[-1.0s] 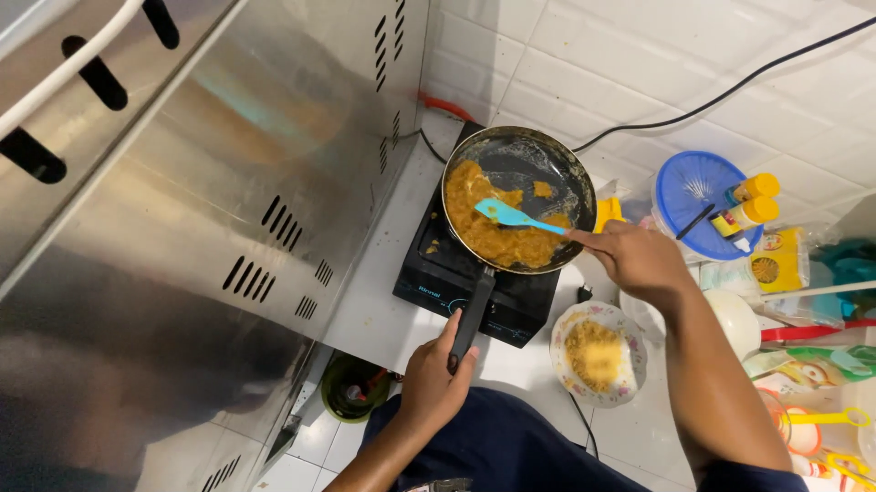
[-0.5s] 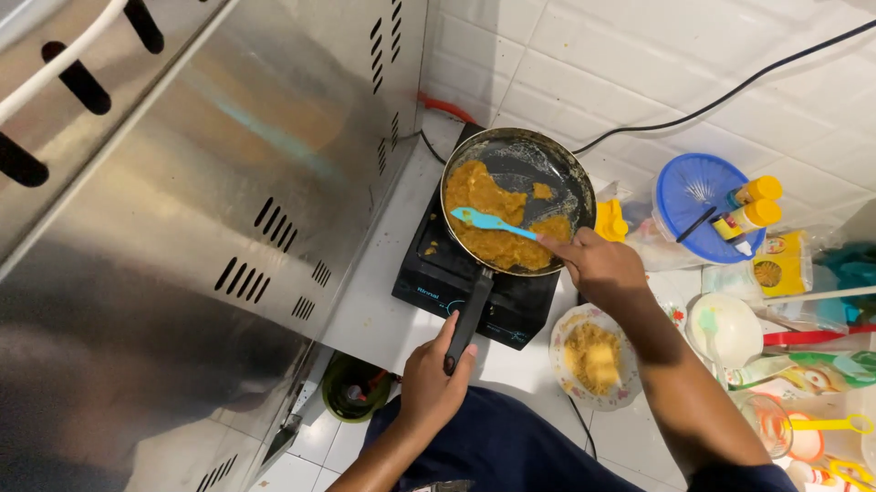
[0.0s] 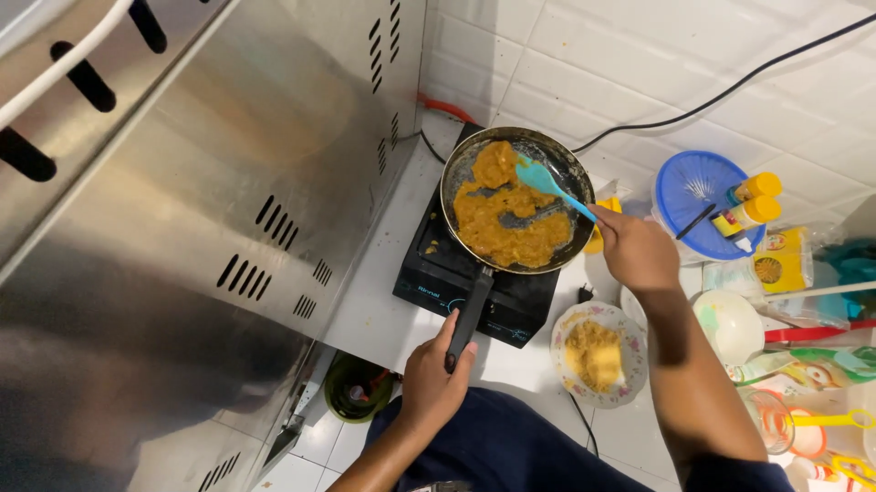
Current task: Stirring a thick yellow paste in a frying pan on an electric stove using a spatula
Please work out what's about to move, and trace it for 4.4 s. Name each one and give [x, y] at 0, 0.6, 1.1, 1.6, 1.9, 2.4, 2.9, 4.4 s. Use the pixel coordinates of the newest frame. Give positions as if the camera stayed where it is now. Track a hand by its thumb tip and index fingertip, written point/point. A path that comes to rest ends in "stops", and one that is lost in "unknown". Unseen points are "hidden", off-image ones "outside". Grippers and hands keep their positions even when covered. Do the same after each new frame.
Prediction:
turquoise silicone spatula: [552, 187] [574, 197] [546, 235] [632, 122] [545, 226] [785, 201] [621, 223] [809, 253]
black frying pan: [516, 204] [518, 204] [519, 204] [516, 200] [519, 205] [523, 204] [522, 204] [519, 231]
left hand: [471, 346]/[457, 310] [471, 347]/[457, 310] [472, 349]/[457, 311] [466, 343]/[464, 322] [463, 339]/[473, 335] [463, 342]/[471, 345] [481, 316]/[477, 324] [475, 376]/[468, 359]
right hand: [601, 222]/[587, 209] [619, 228]/[600, 216] [626, 247]/[594, 238] [726, 205]/[699, 166] [588, 287]/[583, 258] [729, 292]/[749, 262] [627, 295]/[629, 276] [769, 338]/[772, 311]

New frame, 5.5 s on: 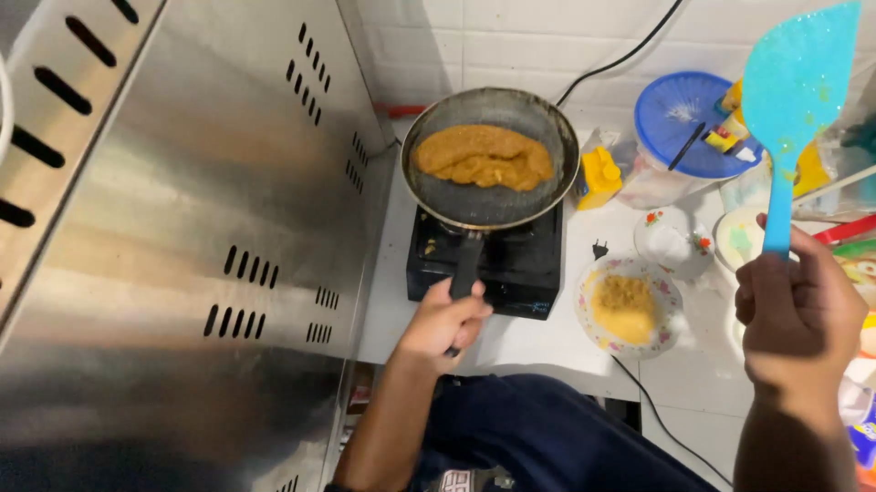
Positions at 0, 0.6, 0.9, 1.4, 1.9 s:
turquoise silicone spatula: [786, 148] [680, 164] [668, 159] [533, 240] [520, 214]
black frying pan: [490, 164] [484, 191] stops
left hand: [488, 325]/[474, 313] [483, 343]/[471, 331] [486, 343]/[475, 330] [480, 335]/[475, 327] [476, 331]/[474, 322]
right hand: [766, 258]/[754, 252] [701, 251]/[693, 228] [684, 239]/[681, 217] [611, 261]/[589, 243] [611, 235]/[574, 219]

